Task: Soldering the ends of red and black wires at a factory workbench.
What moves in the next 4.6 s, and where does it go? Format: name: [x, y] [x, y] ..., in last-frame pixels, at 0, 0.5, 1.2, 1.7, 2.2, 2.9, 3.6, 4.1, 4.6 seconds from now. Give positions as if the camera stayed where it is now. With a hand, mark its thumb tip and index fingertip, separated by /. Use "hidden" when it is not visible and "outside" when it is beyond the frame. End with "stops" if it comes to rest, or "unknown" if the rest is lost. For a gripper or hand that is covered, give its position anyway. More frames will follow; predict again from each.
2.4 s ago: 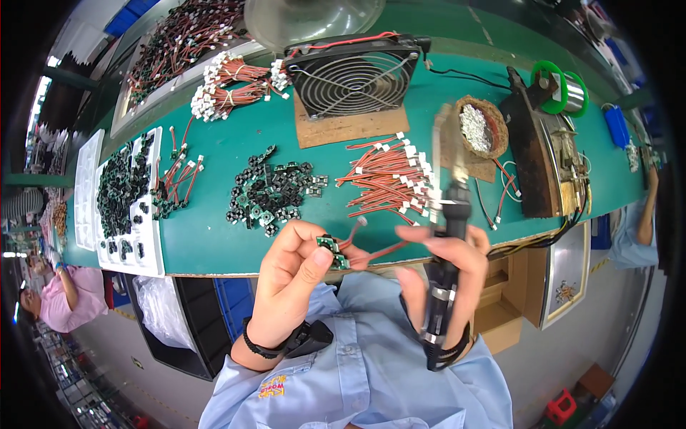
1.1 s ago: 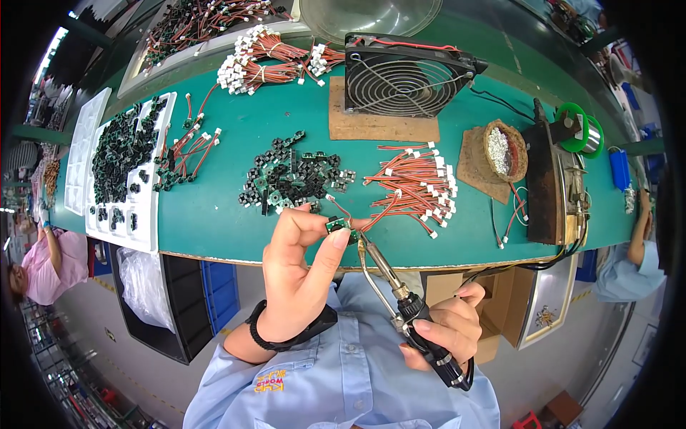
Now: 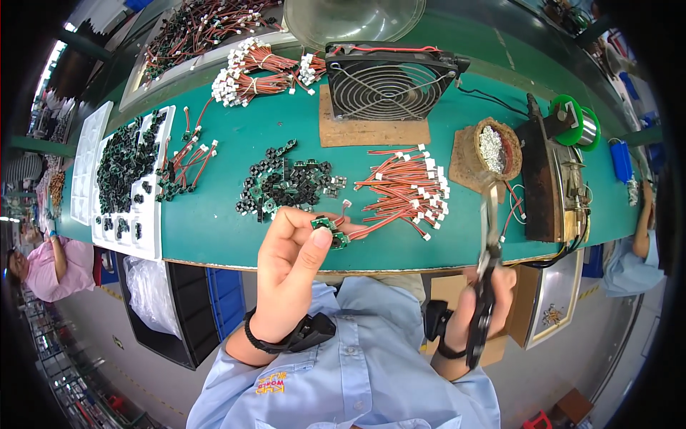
black soldering iron with solder feed tube: [489, 263] [483, 233] [458, 222] [431, 230] [449, 226] [438, 221] [435, 218] [419, 217] [406, 218]
small green circuit board with two wire leads: [330, 232] [193, 173] hidden hidden hidden hidden hidden hidden hidden
small green circuit board: hidden hidden hidden hidden hidden [294, 229] [297, 240] [353, 284] [351, 287]
red and black wire with white connector: hidden hidden [393, 219] [393, 253] [407, 254] [395, 257] [394, 262] [387, 287] [379, 291]
left hand: [324, 234]/[321, 227] [191, 190]/[191, 178] [360, 226]/[361, 219] [333, 241]/[326, 221] [319, 243]/[305, 216] [312, 237]/[295, 227] [297, 249]/[288, 235] [345, 279]/[354, 259] [340, 280]/[352, 263]
right hand: [454, 301]/[482, 281] [460, 257]/[476, 239] [422, 241]/[435, 248] [396, 259]/[411, 263] [408, 255]/[428, 254] [396, 259]/[420, 257] [394, 265]/[421, 254] [372, 290]/[409, 272] [361, 291]/[394, 276]

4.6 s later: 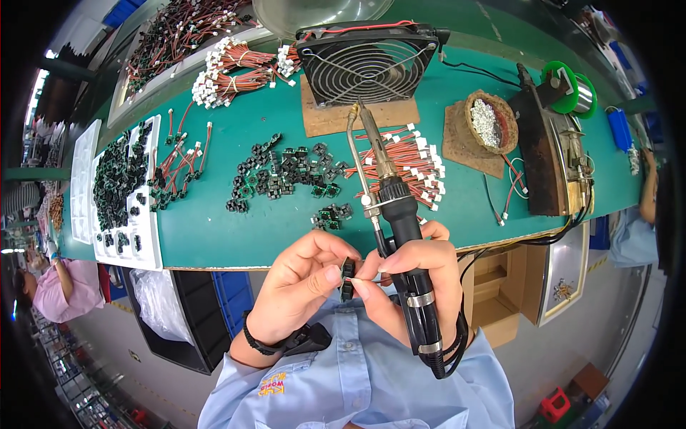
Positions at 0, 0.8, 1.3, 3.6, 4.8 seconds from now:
black soldering iron with solder feed tube: [398, 202] [395, 201] [395, 199] [401, 295] [426, 295]
small green circuit board: [347, 279] [349, 280] [350, 278] hidden [321, 236]
red and black wire with white connector: [375, 281] [379, 281] [381, 277] hidden [356, 203]
right hand: [357, 282]/[389, 264] [360, 282]/[393, 262] [365, 280]/[395, 255] [396, 327]/[404, 305] [415, 320]/[437, 292]

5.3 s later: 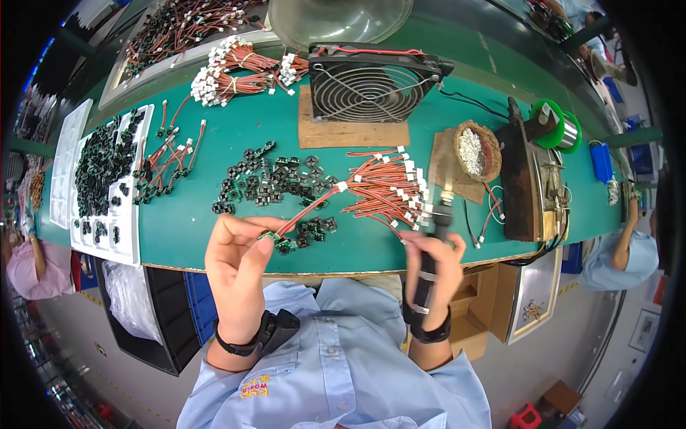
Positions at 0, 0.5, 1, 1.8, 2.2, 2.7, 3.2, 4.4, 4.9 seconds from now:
black soldering iron with solder feed tube: [442, 219] [430, 210] [424, 229] [405, 224] [391, 226] [389, 226] stops
small green circuit board: [277, 241] [280, 243] [344, 278] [329, 268] [328, 271] [330, 272] [330, 273] [329, 278] [332, 280]
red and black wire with white connector: [311, 207] [305, 217] [360, 267] [369, 256] [360, 264] [357, 266] [357, 268] [360, 270] [360, 273]
red and black wire with white connector: [390, 227] [395, 231] [375, 275] [373, 288] [363, 296] [365, 296] [366, 297] [370, 296] [374, 298]
left hand: [267, 242]/[259, 236] [276, 247]/[268, 233] [334, 274]/[337, 260] [324, 272]/[332, 243] [308, 263]/[346, 245] [308, 264]/[346, 243] [309, 267]/[347, 245] [313, 278]/[334, 256] [317, 280]/[338, 256]
right hand: [410, 246]/[419, 234] [402, 245]/[405, 225] [381, 276]/[411, 266] [360, 290]/[397, 268] [346, 299]/[382, 277] [343, 301]/[374, 278] [343, 301]/[381, 279] [349, 302]/[382, 273] [350, 305]/[385, 276]

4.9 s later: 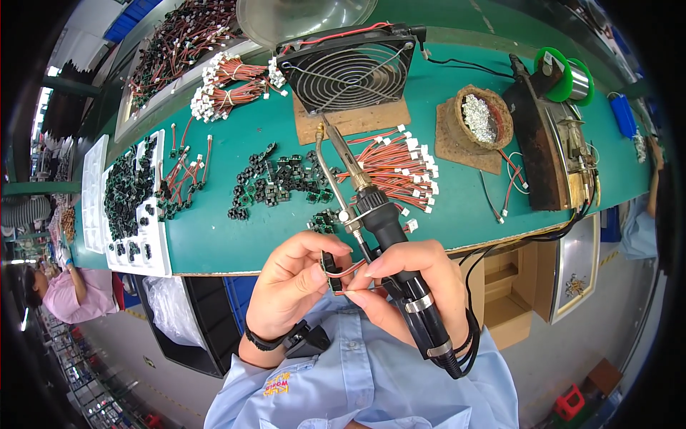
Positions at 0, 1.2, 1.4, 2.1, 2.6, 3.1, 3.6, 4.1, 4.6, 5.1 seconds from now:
black soldering iron with solder feed tube: [376, 210] [409, 298] [401, 302] [399, 298] [398, 296] [399, 300] [459, 277] [480, 201] [411, 179] [415, 224]
small green circuit board: [331, 272] [303, 225] [302, 225] [305, 225] [306, 226] [303, 228] [302, 229] [248, 218] [198, 191] [198, 191]
red and black wire with white connector: [360, 263] [316, 196] [314, 195] [313, 197] [312, 198] [308, 199] [319, 201] [252, 173] [198, 172] hidden
red and black wire with white connector: [370, 289] [352, 206] [349, 205] [347, 205] [346, 205] [344, 204] [361, 212] [291, 185] hidden hidden
red and black wire with white connector: hidden hidden hidden hidden hidden hidden hidden hidden [369, 205] [378, 269]
left hand: [314, 273]/[338, 247] [300, 229]/[301, 225] [299, 228]/[300, 222] unknown
right hand: [352, 296]/[378, 264] [395, 331]/[414, 305] [394, 335]/[406, 313] [395, 331]/[403, 310] [393, 335]/[408, 304] [392, 336]/[405, 311] [436, 310]/[466, 285] [450, 229]/[464, 214] [391, 216]/[394, 197] [381, 270]/[396, 256]

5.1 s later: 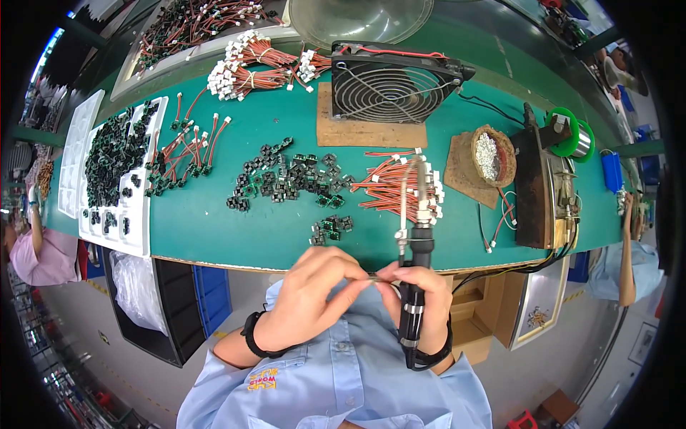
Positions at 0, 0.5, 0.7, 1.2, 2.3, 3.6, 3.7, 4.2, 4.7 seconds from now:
black soldering iron with solder feed tube: [421, 242] [429, 235] [441, 225] [437, 222] [422, 234] [424, 231] stops
small green circuit board: [345, 223] [345, 223] [349, 223] [346, 262] [357, 287] [361, 285] stops
red and black wire with white connector: [381, 280] [392, 279] [402, 269] [395, 278] [386, 295] [392, 291] stops
left hand: [356, 282]/[356, 269] [343, 264]/[346, 255] [328, 239]/[340, 226] [338, 257]/[341, 236] [343, 282]/[364, 265] [346, 280]/[368, 266] [346, 278]/[368, 264] [348, 274]/[369, 260] [353, 276]/[371, 262]
right hand: [380, 281]/[403, 270] [385, 279]/[412, 266] [396, 271]/[428, 254] [384, 279]/[427, 256] [367, 297]/[405, 277] [372, 294]/[411, 274] [372, 295]/[409, 274] [373, 292]/[408, 269] [375, 292]/[412, 268]

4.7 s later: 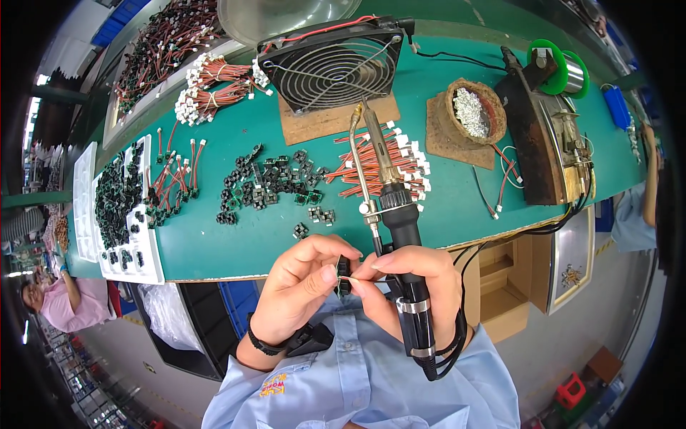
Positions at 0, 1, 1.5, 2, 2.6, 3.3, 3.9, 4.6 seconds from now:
black soldering iron with solder feed tube: [399, 209] [384, 207] [380, 212] [381, 218] [388, 215] [385, 221] stops
small green circuit board: [343, 277] [345, 289] stops
red and black wire with white connector: [373, 281] [373, 286] [373, 291] [374, 292] [377, 291] [377, 295] stops
left hand: [329, 273]/[350, 254] [334, 287]/[344, 270] [337, 290]/[347, 273] [337, 294]/[347, 277] stops
right hand: [358, 286]/[385, 256] [365, 289]/[385, 254] [363, 299]/[384, 262] [361, 299]/[382, 272] [369, 296]/[381, 273] [357, 303]/[383, 276] [359, 304]/[384, 279] [359, 306]/[384, 282]

